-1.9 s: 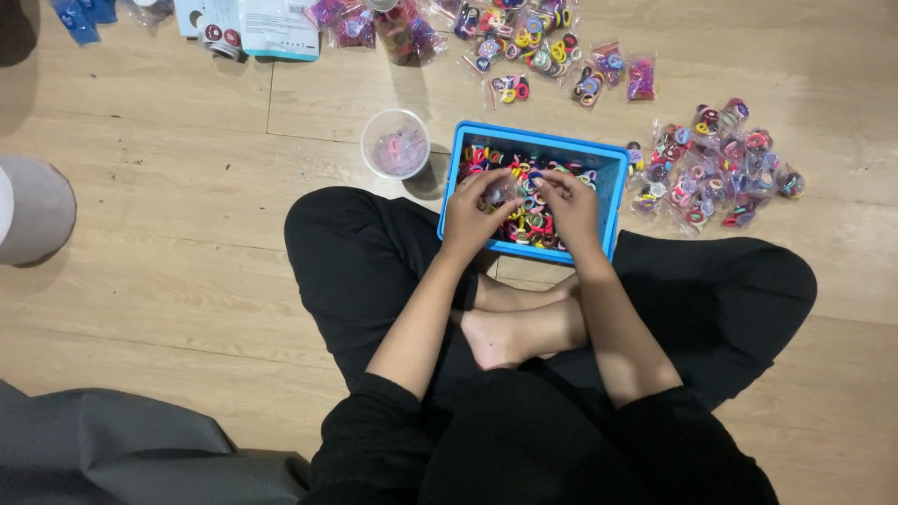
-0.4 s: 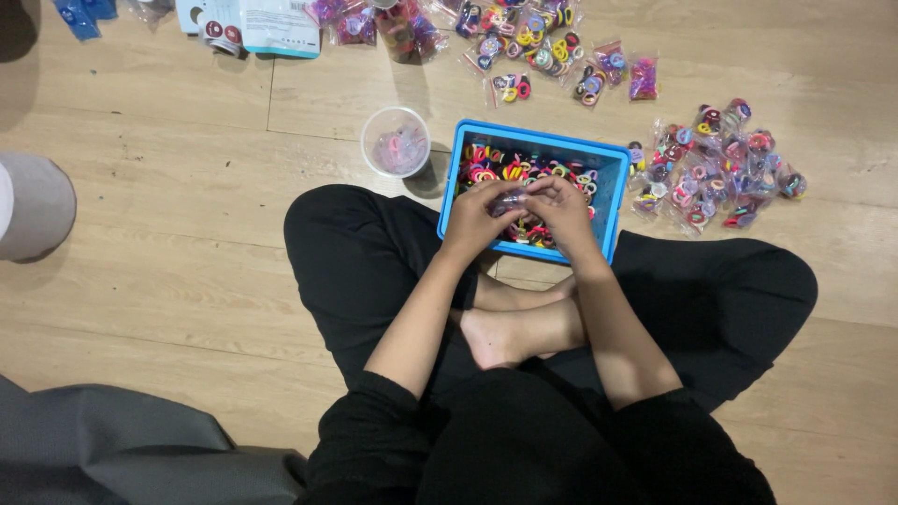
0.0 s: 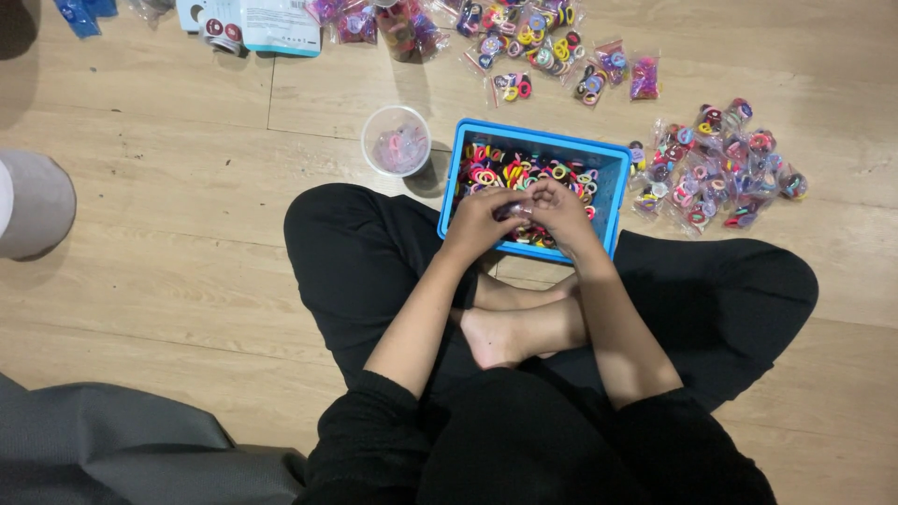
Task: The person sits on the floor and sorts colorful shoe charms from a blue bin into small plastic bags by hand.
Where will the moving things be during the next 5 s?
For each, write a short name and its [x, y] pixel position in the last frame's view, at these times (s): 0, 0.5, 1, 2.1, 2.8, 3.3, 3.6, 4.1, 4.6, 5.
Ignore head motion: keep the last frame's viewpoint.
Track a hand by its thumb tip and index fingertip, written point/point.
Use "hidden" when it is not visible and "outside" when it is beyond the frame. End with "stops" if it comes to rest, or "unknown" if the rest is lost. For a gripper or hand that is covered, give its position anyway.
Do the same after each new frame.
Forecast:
small clear plastic bag: [515, 209] [519, 214] [518, 215] [520, 215] [506, 198] [500, 184] [502, 186] stops
left hand: [523, 224]/[529, 196] [528, 231]/[535, 205] [525, 229]/[532, 207] [527, 232]/[533, 210] [524, 209]/[517, 181] [520, 187]/[508, 162] [525, 191]/[512, 164] [527, 193]/[513, 166] [525, 199]/[516, 167] [525, 200]/[518, 169]
right hand: [521, 212]/[526, 191] [519, 219]/[520, 194] [520, 219]/[514, 193] [515, 219]/[513, 195] [552, 181]/[554, 173] [590, 166]/[597, 157] [567, 189]/[571, 165] [563, 180]/[566, 170] [567, 170]/[575, 159] [561, 169]/[568, 159]

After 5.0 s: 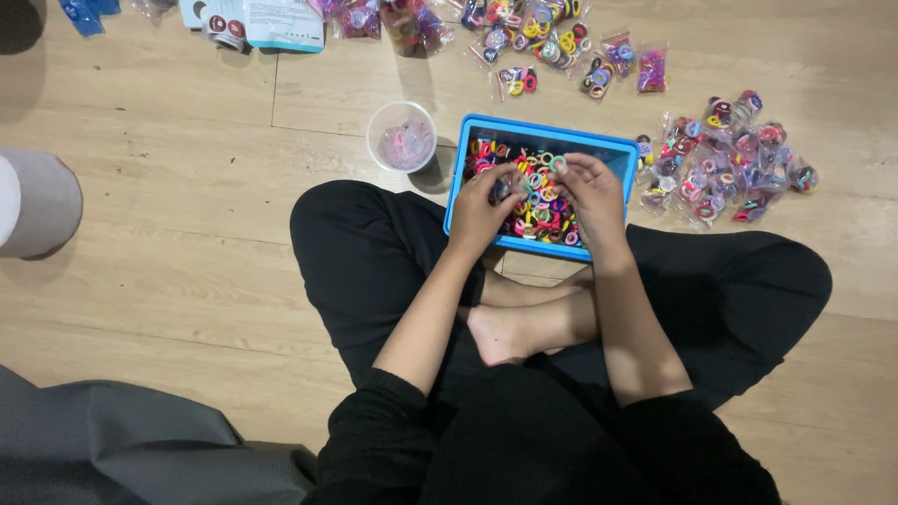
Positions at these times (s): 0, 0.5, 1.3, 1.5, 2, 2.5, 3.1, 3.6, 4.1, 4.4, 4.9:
small clear plastic bag: [507, 185] [516, 197] [525, 207] [523, 209] [524, 208] [523, 208] [488, 180] [471, 176] [474, 173] [480, 177] [480, 169]
mint green hair tie: [558, 164] [526, 194] hidden hidden hidden hidden [486, 184] [465, 180] [478, 182] [486, 183] hidden
left hand: [525, 198]/[517, 167] [528, 210]/[529, 179] [533, 218]/[536, 194] [534, 218]/[538, 197] [531, 217]/[537, 193] [533, 217]/[538, 195] [507, 177]/[493, 155] [476, 171]/[463, 149] [488, 172]/[471, 149] [467, 166]/[483, 148] [463, 164]/[478, 145]
right hand: [561, 167]/[568, 157] [528, 195]/[533, 184] [527, 208]/[538, 192] [531, 210]/[537, 195] [531, 207]/[536, 193] [530, 208]/[536, 192] [548, 176]/[558, 170] [486, 216]/[483, 183] [524, 206]/[524, 194] [516, 200]/[530, 180] [522, 173]/[524, 168]

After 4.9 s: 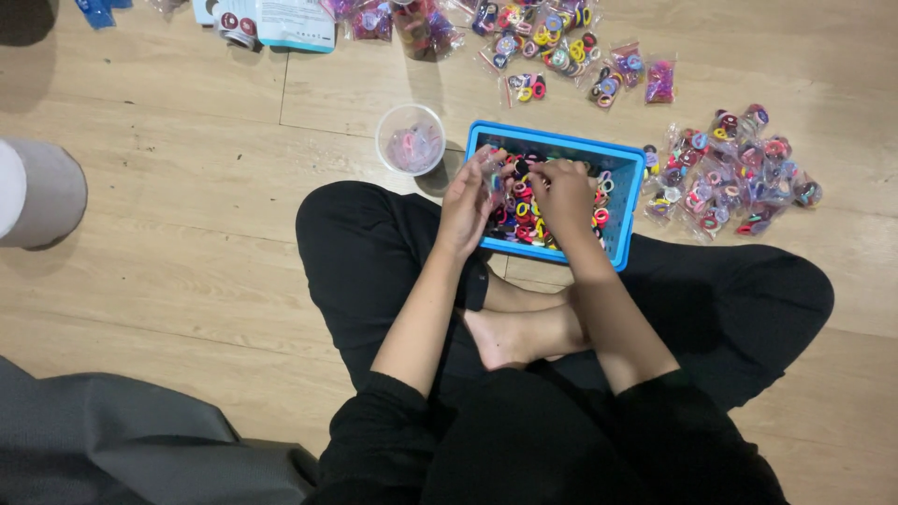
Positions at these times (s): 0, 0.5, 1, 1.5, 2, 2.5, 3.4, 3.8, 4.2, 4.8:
small clear plastic bag: [490, 171] [503, 176] [511, 178] [514, 183] [525, 193] [525, 193] [526, 201] [528, 207] [535, 210] [537, 209]
black hair tie: [522, 167] [533, 167] [552, 185] [558, 179] [546, 185] [539, 184] hidden hidden hidden hidden
left hand: [474, 165]/[489, 147] [509, 177]/[507, 152] [539, 186]/[519, 154] [538, 191]/[524, 160] [539, 202]/[538, 172] [537, 204]/[537, 172] [543, 209]/[543, 179] [545, 215]/[544, 188] [551, 220]/[551, 193] [552, 220]/[553, 193]
right hand: [531, 176]/[532, 171] [538, 171]/[537, 164] [553, 189]/[551, 173] [564, 179]/[559, 177] [547, 188]/[549, 184] [542, 190]/[543, 180] [534, 198]/[536, 188] [537, 204]/[547, 197] [541, 207]/[552, 198] [545, 209]/[554, 199]

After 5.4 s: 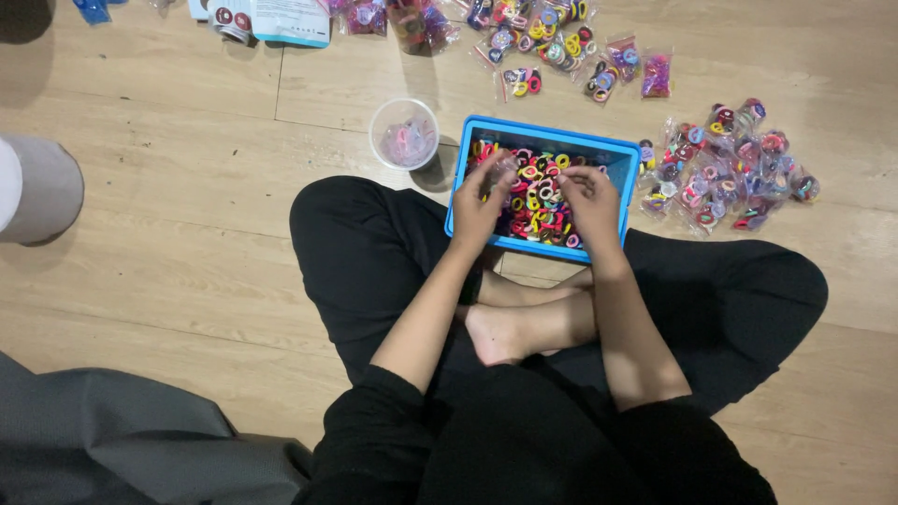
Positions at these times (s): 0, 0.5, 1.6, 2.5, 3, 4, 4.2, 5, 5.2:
small clear plastic bag: [497, 175] [492, 179] [496, 177] [512, 189] [513, 189] [514, 191] [515, 191] [523, 203] [527, 203]
pale yellow hair tie: hidden hidden [540, 175] [555, 168] [552, 171] [552, 173] [545, 180] [530, 197] [532, 201]
left hand: [514, 174]/[502, 149] [472, 153]/[498, 149] [512, 176]/[503, 152] [539, 200]/[524, 165] [539, 202]/[525, 165] [538, 203]/[526, 166] [538, 204]/[527, 166] [538, 214]/[537, 181] [541, 216]/[541, 184]
right hand: [558, 177]/[563, 171] [531, 187]/[527, 180] [537, 179]/[541, 170] [555, 165]/[562, 159] [553, 170]/[558, 165] [555, 170]/[559, 168] [549, 178]/[560, 172] [531, 196]/[542, 185] [533, 199]/[545, 181]

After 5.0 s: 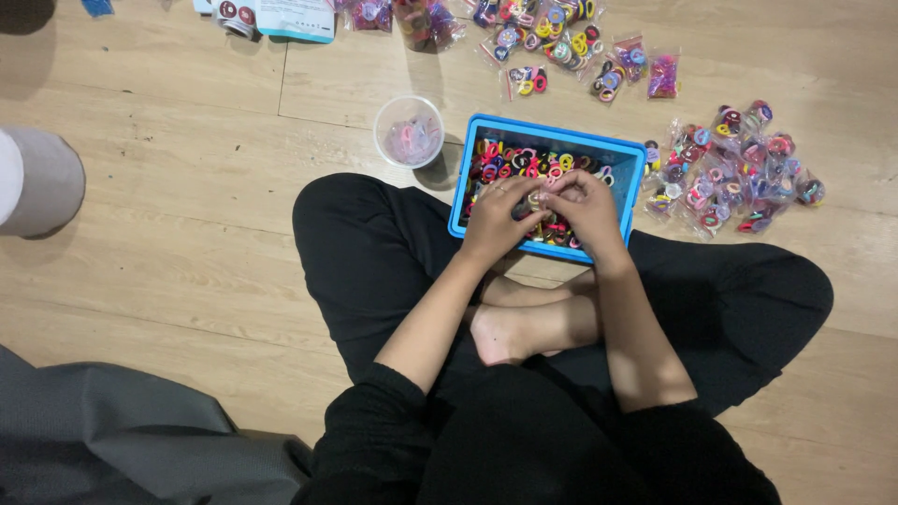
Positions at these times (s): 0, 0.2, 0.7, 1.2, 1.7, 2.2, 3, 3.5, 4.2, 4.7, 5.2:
small clear plastic bag: [529, 203] [533, 204] [542, 213] [521, 192] [513, 176] [513, 178] [512, 177] [512, 181] [516, 182] [520, 187] [525, 192]
pale yellow hair tie: [536, 198] [537, 201] [532, 196] [525, 189] [521, 174] hidden hidden [506, 185] [517, 182] [517, 188] [517, 195]
left hand: [544, 215]/[544, 181] [547, 217]/[548, 185] [553, 226]/[557, 198] [546, 200]/[532, 168] [536, 180]/[516, 150] [533, 176]/[512, 152] [533, 177]/[508, 156] [534, 178]/[508, 156] [536, 177]/[511, 156] [542, 185]/[520, 160] [549, 195]/[528, 166]
right hand: [537, 197]/[549, 186] [539, 200]/[552, 182] [551, 216]/[546, 191] [577, 171]/[584, 165] [608, 174]/[613, 169] [601, 176]/[603, 175] [602, 180]/[604, 177] [599, 181]/[600, 179] [595, 182]/[598, 178] [568, 242]/[569, 228] [602, 184]/[605, 178]

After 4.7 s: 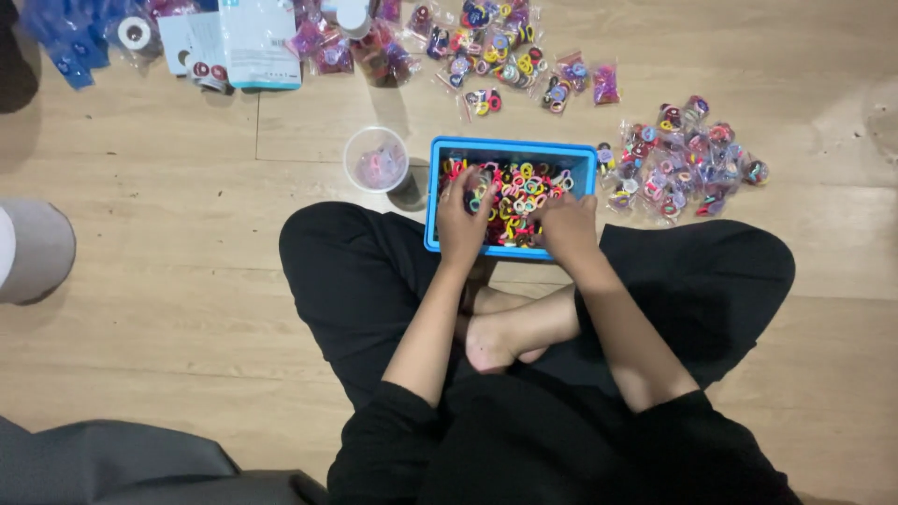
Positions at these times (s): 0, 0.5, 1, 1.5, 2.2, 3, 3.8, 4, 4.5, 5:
small clear plastic bag: [477, 192] [482, 196] [482, 197] [473, 193] [473, 193] [462, 193] [464, 189] [464, 189] [477, 193] [495, 207]
mint green hair tie: [473, 205] [478, 208] [480, 205] [473, 202] [472, 201] [454, 203] [460, 201] [461, 200] hidden hidden
coral pink hair tie: hidden hidden hidden hidden hidden hidden hidden [534, 212] [530, 193] [518, 198]
left hand: [497, 188]/[474, 167] [504, 196]/[482, 172] [508, 202]/[487, 176] [459, 179]/[473, 164] [459, 179]/[469, 162] [436, 175]/[463, 164] [448, 176]/[464, 163] [451, 176]/[463, 163] [501, 197]/[483, 168] [516, 222]/[507, 183]
right hand: [535, 240]/[534, 227] [553, 180]/[556, 175] [569, 170]/[570, 171] [539, 216]/[548, 191] [547, 203]/[542, 192] [540, 218]/[537, 195] [521, 225]/[524, 221] [527, 220]/[530, 218] [529, 196]/[535, 192] [521, 198]/[525, 192]

